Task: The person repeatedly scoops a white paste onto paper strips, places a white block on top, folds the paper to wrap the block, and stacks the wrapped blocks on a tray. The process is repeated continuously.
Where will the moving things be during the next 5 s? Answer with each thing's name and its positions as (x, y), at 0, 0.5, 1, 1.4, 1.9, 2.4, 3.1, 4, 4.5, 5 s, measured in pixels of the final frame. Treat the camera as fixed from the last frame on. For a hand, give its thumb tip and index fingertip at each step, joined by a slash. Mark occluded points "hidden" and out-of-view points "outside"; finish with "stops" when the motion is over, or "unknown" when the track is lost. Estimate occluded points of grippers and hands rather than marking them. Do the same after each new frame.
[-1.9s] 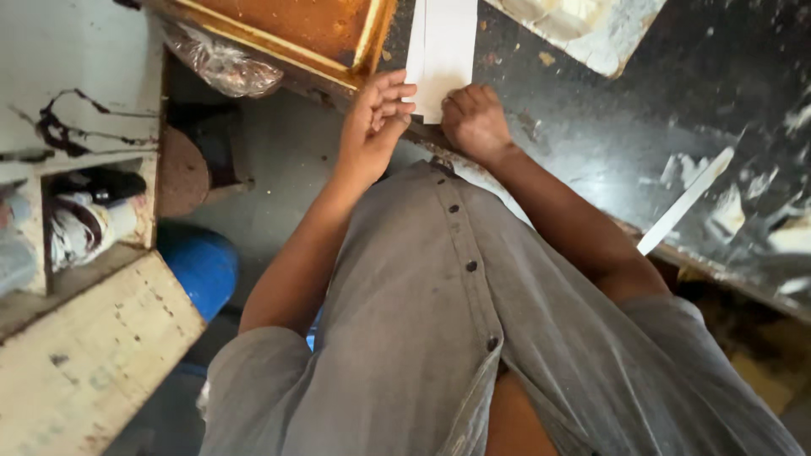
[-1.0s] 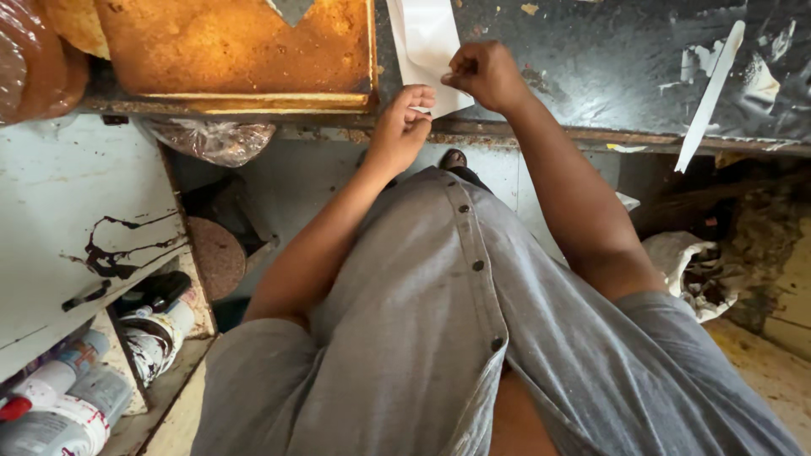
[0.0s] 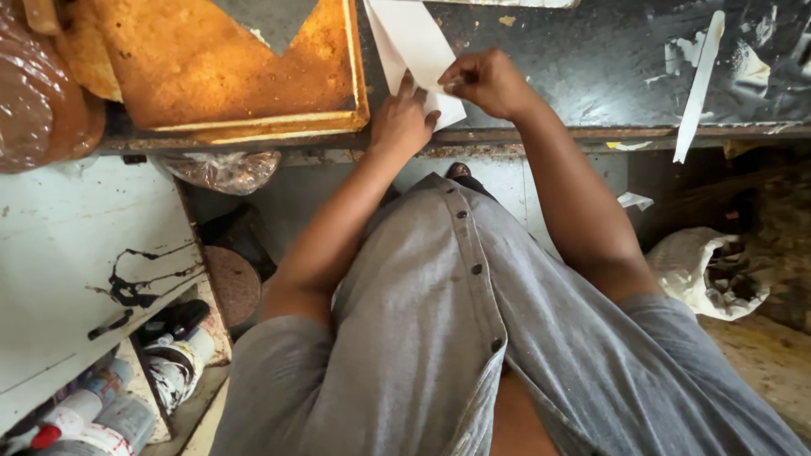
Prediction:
white paper strip: (418, 44) (524, 46) (574, 86) (520, 55) outside outside (582, 69) (547, 71) (563, 79) (638, 73)
stack of white paper strips: (408, 70) (411, 78) (391, 63) (398, 68) (402, 55) (404, 51) (414, 61) stops
long metal spatula: (699, 86) (699, 86) (699, 86) (699, 86) (699, 86) (699, 86) (699, 86) (721, 84) (731, 120) (761, 114)
left hand: (436, 117)/(424, 81) (433, 105)/(411, 69) (400, 72)/(385, 38) (413, 71)/(393, 30) (422, 61)/(400, 21) (414, 24)/outside (583, 72)/(581, 56) (535, 64)/(529, 66) (558, 62)/(552, 70) (628, 64)/(640, 49)
right hand: (448, 88)/(444, 80) (601, 48)/(597, 37) (604, 3)/(587, 9) outside outside outside outside (692, 151)/(717, 116) (730, 195)/(743, 160) (740, 164)/(757, 151)

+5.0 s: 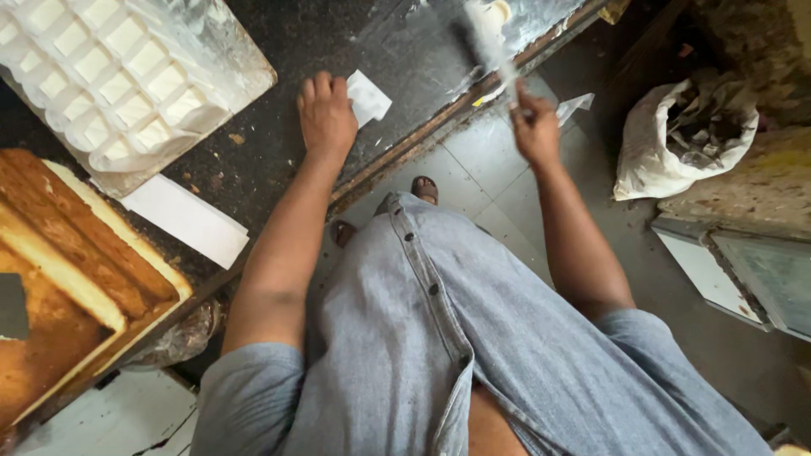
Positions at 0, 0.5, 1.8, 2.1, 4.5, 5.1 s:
white paper strip: (359, 101) (378, 85) (352, 107) (353, 108) (357, 101) (366, 99)
long metal spatula: (497, 53) (445, 92) (305, 182) (295, 177) (350, 55) (350, 55)
pale cake block: hidden hidden hidden hidden outside (414, 37)
left hand: (345, 99)/(339, 86) (362, 96)/(349, 94) (314, 166)/(313, 161) (319, 165)/(317, 156) (291, 142)/(256, 108) (303, 138)/(263, 98)
right hand: (511, 106)/(519, 84) (484, 142)/(473, 132) (383, 201)/(372, 180) (384, 195)/(373, 174) outside (420, 45)/outside

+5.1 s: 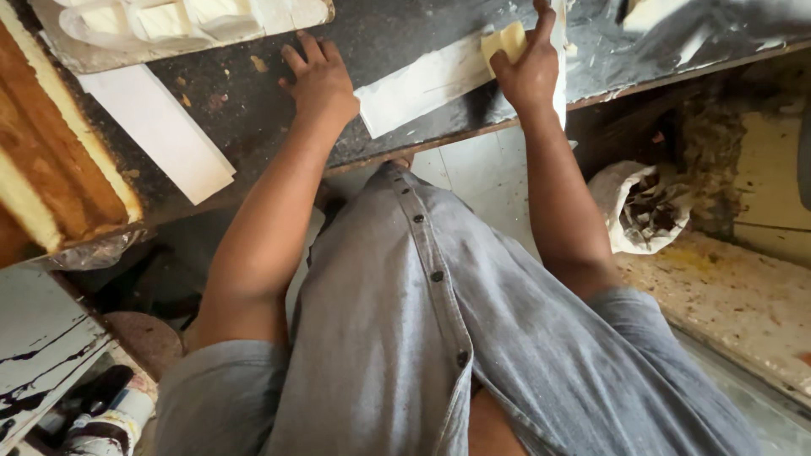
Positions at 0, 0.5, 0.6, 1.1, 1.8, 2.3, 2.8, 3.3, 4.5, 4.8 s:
white paper strip: (428, 85) (428, 80) (426, 79) (421, 80) (422, 80) (414, 85) (405, 87) (404, 88) (392, 90) (394, 92)
pale cake block: (503, 46) (499, 48) (498, 49) (472, 59) (489, 50) (471, 57) (443, 70) (441, 71) (413, 79) (408, 85)
left hand: (347, 99)/(321, 40) (344, 95)/(321, 39) (345, 95)/(321, 38) (351, 96)/(321, 37) (350, 96)/(321, 35) (351, 99)/(321, 36) (350, 97)/(321, 35) (350, 94)/(322, 32) (356, 97)/(325, 32) (364, 91)/(331, 29)
right hand: (504, 55)/outside (515, 47)/(524, 49) (511, 48)/(522, 52) (453, 78)/(506, 33) (490, 62)/(516, 43) (458, 74)/(493, 44) (435, 87)/(465, 56) (430, 90)/(477, 45) (408, 101)/(437, 62) (413, 100)/(430, 86)

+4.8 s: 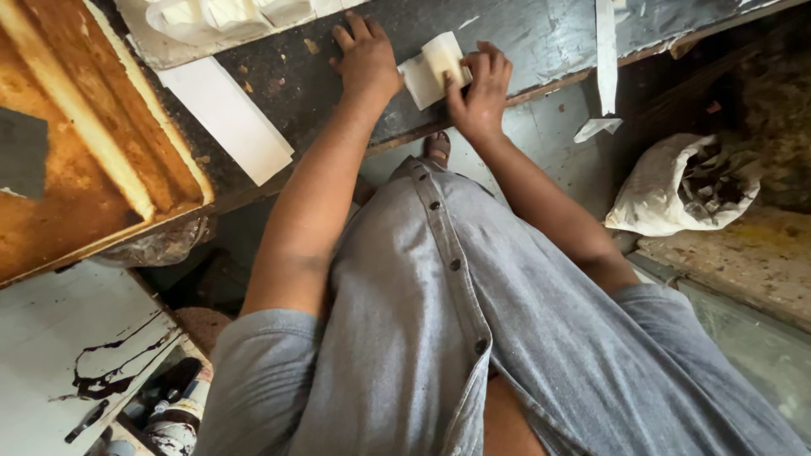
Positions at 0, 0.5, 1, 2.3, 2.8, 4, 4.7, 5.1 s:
white paper strip: (431, 71) (444, 65) (443, 59) hidden hidden hidden hidden hidden
white paper strip: hidden hidden hidden hidden (243, 83) (414, 123) (337, 142) (319, 139)
long metal spatula: (607, 51) (607, 51) (607, 51) (607, 51) (607, 51) (631, 53) (444, 92) (412, 92)
left hand: (400, 73)/(367, 13) (402, 97)/(394, 68) (382, 100)/(372, 77) (257, 123)/(241, 121) (291, 165)/(279, 156) (421, 110)/(424, 77) (340, 132)/(338, 90) (328, 137)/(320, 90)
right hand: (451, 77)/(467, 62) (451, 80)/(479, 45) (447, 75)/(467, 35) (298, 42)/(277, 18) (294, 108)/(283, 106) (607, 109)/(632, 72) (494, 135)/(501, 122) (451, 142)/(452, 134)

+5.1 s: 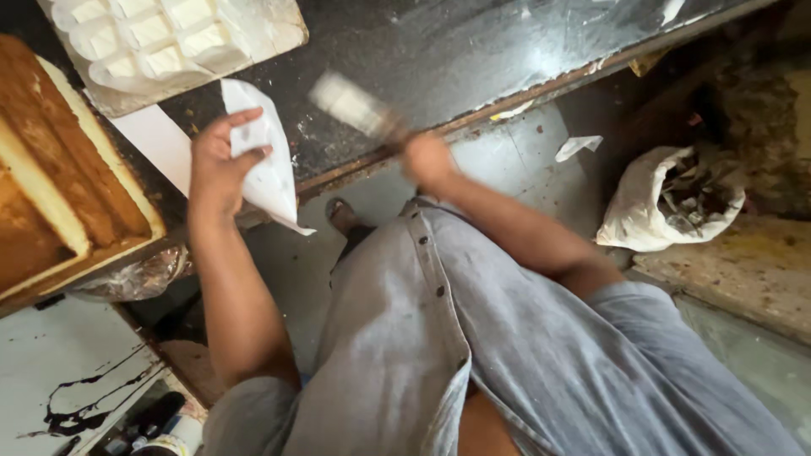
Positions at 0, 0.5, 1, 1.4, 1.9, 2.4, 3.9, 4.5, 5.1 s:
white paper strip: (264, 155) (380, 94) (414, 66) (401, 88) (416, 80) (417, 86) (393, 95) (403, 89) (408, 75)
long metal spatula: (359, 109) (536, 50) (552, 93) (446, 94) (472, 78) (496, 70) (364, 136) (449, 75) (506, 70)
left hand: (272, 152)/(262, 109) (394, 75)/(422, 36) (403, 70)/(437, 40) (400, 98)/(409, 81) (417, 112)/(412, 78) (397, 157)/(382, 108) (366, 154)/(362, 134) (365, 155)/(360, 145) (349, 111)/(317, 72)
right hand: (415, 158)/(417, 151) (536, 144)/(535, 110) (557, 151)/(570, 115) (478, 146)/(473, 112) (495, 141)/(493, 114) (504, 134)/(506, 107) (411, 184)/(406, 159) (476, 133)/(473, 108) outside

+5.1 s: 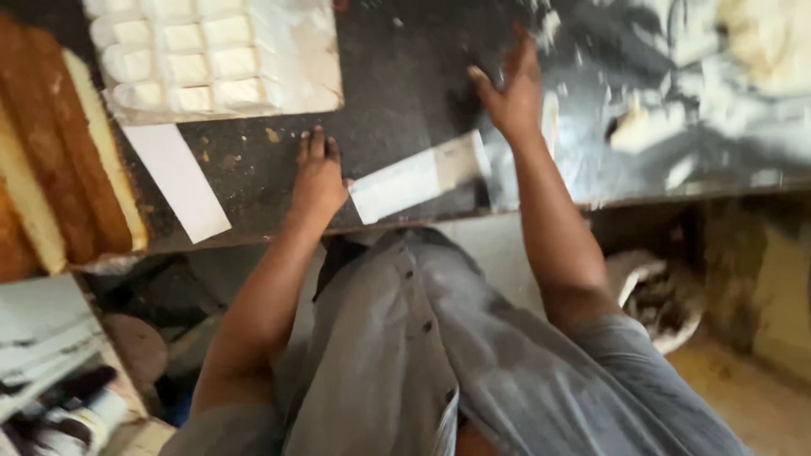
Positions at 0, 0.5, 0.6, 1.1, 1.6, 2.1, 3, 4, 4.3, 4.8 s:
white paper strip: (418, 177) (418, 177) (418, 177) (391, 208) (384, 209) (388, 206) (393, 204) (389, 204) (396, 196) (386, 206)
pale cake block with brown crust: hidden hidden hidden (477, 183) (469, 182) (441, 184) (467, 174) (461, 174) (468, 167) (439, 186)
left hand: (351, 182)/(329, 138) (351, 200)/(337, 156) (340, 192)/(326, 148) (327, 195)/(316, 171) (325, 189)/(309, 155) (333, 192)/(315, 150) (337, 193)/(314, 150) (334, 194)/(318, 158) (338, 202)/(337, 196) (346, 201)/(343, 181)

